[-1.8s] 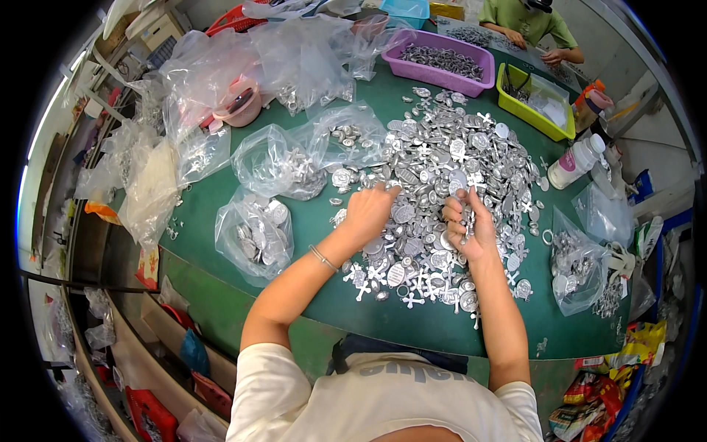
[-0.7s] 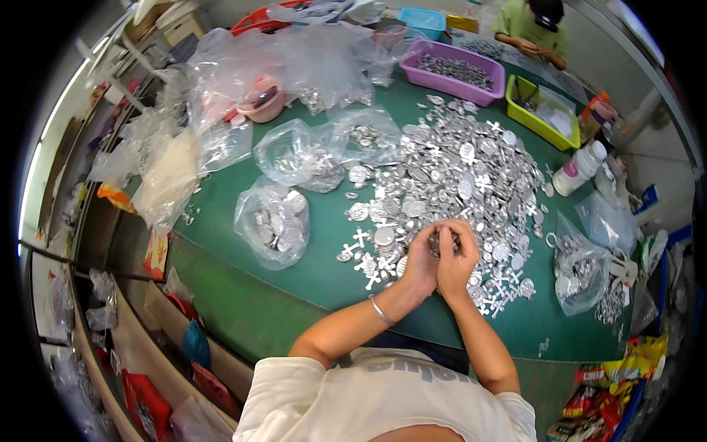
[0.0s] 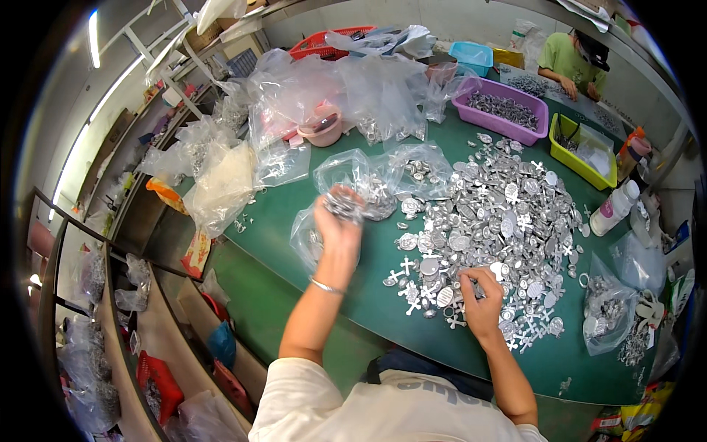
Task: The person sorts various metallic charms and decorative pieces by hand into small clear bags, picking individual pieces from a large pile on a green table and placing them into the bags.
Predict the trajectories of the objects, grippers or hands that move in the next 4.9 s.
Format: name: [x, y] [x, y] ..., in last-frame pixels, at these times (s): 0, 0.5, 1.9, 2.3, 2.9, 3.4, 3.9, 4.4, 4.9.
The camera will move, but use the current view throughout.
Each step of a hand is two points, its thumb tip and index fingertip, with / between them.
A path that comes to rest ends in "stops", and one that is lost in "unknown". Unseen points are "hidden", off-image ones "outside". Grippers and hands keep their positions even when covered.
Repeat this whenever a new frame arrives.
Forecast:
small metal ring: hidden hidden [458, 290] [370, 294] [509, 348] [593, 369] stops
handful of silver cross charms: hidden hidden hidden hidden [541, 331] [541, 331] [541, 331] [529, 338] [521, 350]
left hand: [329, 192]/[340, 185] [345, 159]/[355, 168] [446, 281]/[448, 285] [370, 292]/[370, 295] [470, 335]/[475, 327] [470, 331]/[482, 318] [478, 310]/[489, 293] [490, 354]/[504, 344] [471, 395]/[482, 392]
right hand: [463, 278]/[463, 276] [472, 279]/[468, 279] [470, 306]/[469, 297] [502, 320]/[509, 308] [520, 349]/[520, 341] [597, 367]/[602, 365] [549, 335]/[562, 320] [512, 354]/[527, 335] [516, 354]/[533, 332]

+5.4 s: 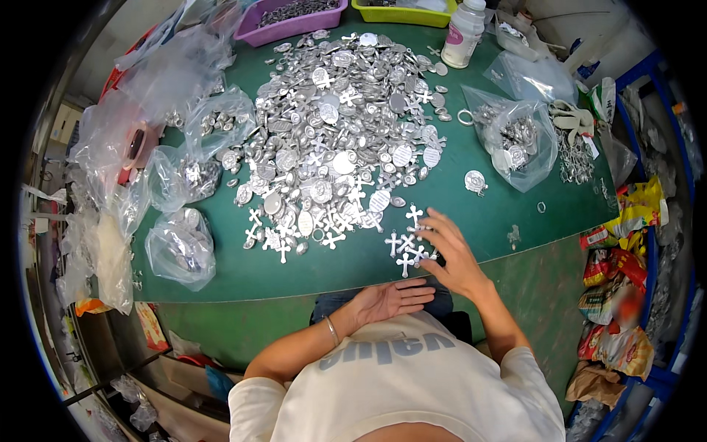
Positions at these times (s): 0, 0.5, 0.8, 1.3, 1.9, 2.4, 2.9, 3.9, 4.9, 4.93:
handful of silver cross charms: [410, 246] [402, 255] [386, 278] [377, 295] [377, 300] [375, 301] [375, 299] [349, 300] [375, 304] [375, 305]
flat oval silver medal: [370, 220] [370, 220] [370, 220] [370, 220] [370, 220] [370, 220] [370, 220] [370, 220] [366, 271] [366, 271]
left hand: [400, 271]/[426, 281] [389, 259]/[428, 272] [386, 262]/[418, 268] [375, 276]/[392, 280] [380, 279]/[398, 281] [373, 278]/[391, 281] [371, 278]/[392, 281] [349, 279]/[371, 278] [373, 286]/[387, 286] [374, 286]/[388, 286]
right hand: [418, 262]/[417, 229] [407, 281]/[405, 241] [400, 308]/[392, 275] [382, 305]/[372, 281] [384, 289]/[381, 259] [364, 288]/[357, 254] [365, 286]/[358, 249] [353, 313]/[334, 287] [380, 299]/[369, 276] [379, 297]/[368, 272]

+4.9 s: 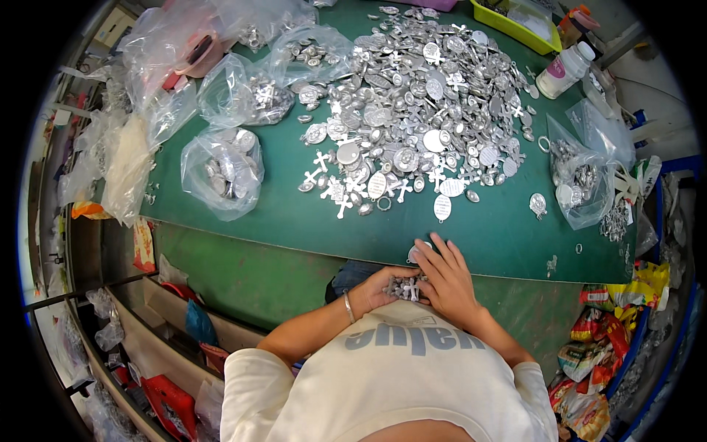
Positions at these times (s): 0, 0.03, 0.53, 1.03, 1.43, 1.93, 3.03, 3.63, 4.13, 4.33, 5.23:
handful of silver cross charms: [404, 288] [405, 289] [377, 288] [221, 120] [238, 110] [260, 99] stops
flat oval silver medal: [418, 253] [417, 253] [453, 224] stops
left hand: [413, 270]/[425, 274] [414, 271]/[426, 275] [386, 271]/[396, 273] [209, 104]/[212, 102] [229, 77]/[240, 79] [340, 92]/[327, 66] [440, 128]/[451, 119] [434, 133]/[437, 123] [438, 132]/[439, 119] [422, 115]/[427, 108] [441, 117]/[439, 113]
right hand: [419, 285]/[418, 259] [419, 282]/[418, 255] [443, 255]/[459, 220] [445, 249]/[462, 217] [442, 246]/[457, 217] [471, 195]/[484, 166] [466, 149]/[467, 136] [453, 164]/[464, 156] [453, 166]/[464, 160] [455, 166]/[462, 162] [474, 115]/[470, 112]

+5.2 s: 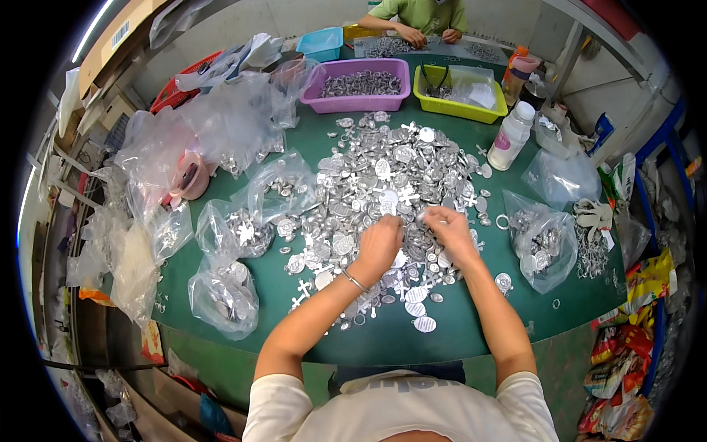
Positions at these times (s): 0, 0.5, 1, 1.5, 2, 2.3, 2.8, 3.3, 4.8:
handful of small oval silver charms: [372, 240] [366, 243] [367, 245] [367, 247] hidden hidden hidden [411, 289] [405, 315]
left hand: [401, 228]/[400, 224] [374, 226]/[378, 223] [399, 225]/[396, 218] [377, 226]/[372, 239] [389, 246]/[395, 233] [391, 244]/[393, 231] [394, 245]/[393, 235] [401, 269]/[416, 270] [411, 294]/[419, 299]
right hand: [429, 220]/[426, 218] [422, 224]/[423, 222] [429, 218]/[431, 214] [425, 215]/[425, 212] [423, 216]/[429, 213] [426, 209]/[427, 212] [458, 213]/[452, 224] [415, 269]/[409, 265] [444, 244]/[441, 231]

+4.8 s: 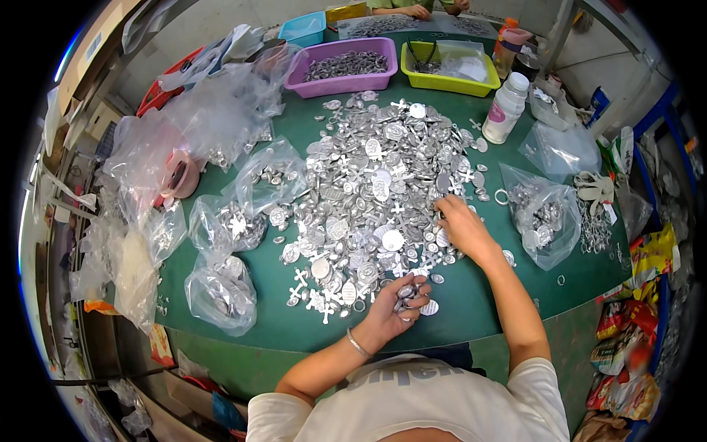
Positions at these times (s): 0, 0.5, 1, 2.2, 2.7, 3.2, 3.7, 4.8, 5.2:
handful of small oval silver charms: [405, 298] [410, 297] [413, 281] hidden hidden hidden hidden hidden hidden
handful of small oval silver charms: hidden hidden hidden hidden hidden [390, 250] [390, 262] [418, 273] [429, 278]
left hand: [411, 276]/[420, 280] [411, 275]/[429, 266] [404, 262]/[421, 257] [403, 263]/[414, 253] [404, 272]/[416, 260] [396, 250]/[402, 241] [406, 263]/[407, 257] [431, 283]/[429, 265] [434, 262]/[437, 272]
right hand: [442, 222]/[438, 209] [449, 214]/[447, 202] [433, 259]/[430, 251] [434, 258]/[429, 246] [446, 241]/[446, 224] [438, 252]/[431, 236] [438, 239]/[433, 229] [453, 265]/[458, 252] [490, 242]/[482, 244]

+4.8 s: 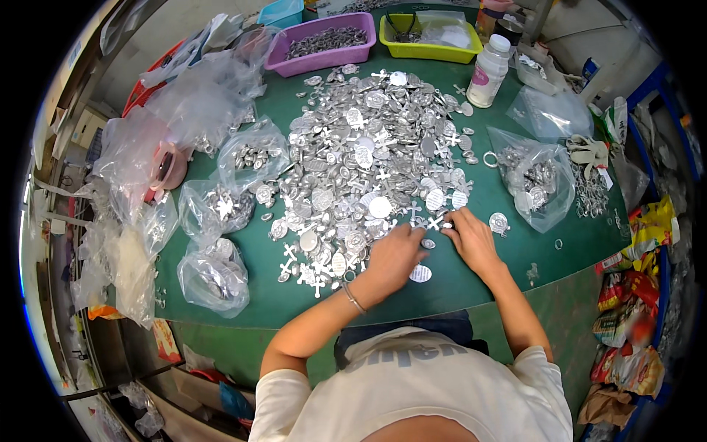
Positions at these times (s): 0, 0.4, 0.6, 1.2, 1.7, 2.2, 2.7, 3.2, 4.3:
handful of small oval silver charms: [408, 240] [419, 244] [412, 241] [411, 240] [410, 240] [408, 245] [405, 249] [402, 254] [423, 266]
left hand: [422, 251]/[419, 231] [423, 228]/[427, 238] [422, 219]/[426, 234] [436, 217]/[442, 206] [413, 215]/[420, 227] [426, 221]/[423, 217] [441, 214]/[430, 214] [403, 233]/[412, 235] [410, 249]/[433, 247]
right hand: [444, 232]/[449, 218] [480, 205]/[472, 207] [450, 221]/[458, 212] [447, 222]/[456, 212] [465, 199]/[460, 196] [457, 204]/[456, 191] [469, 191]/[460, 185] [430, 198]/[433, 189] [413, 253]/[409, 243]

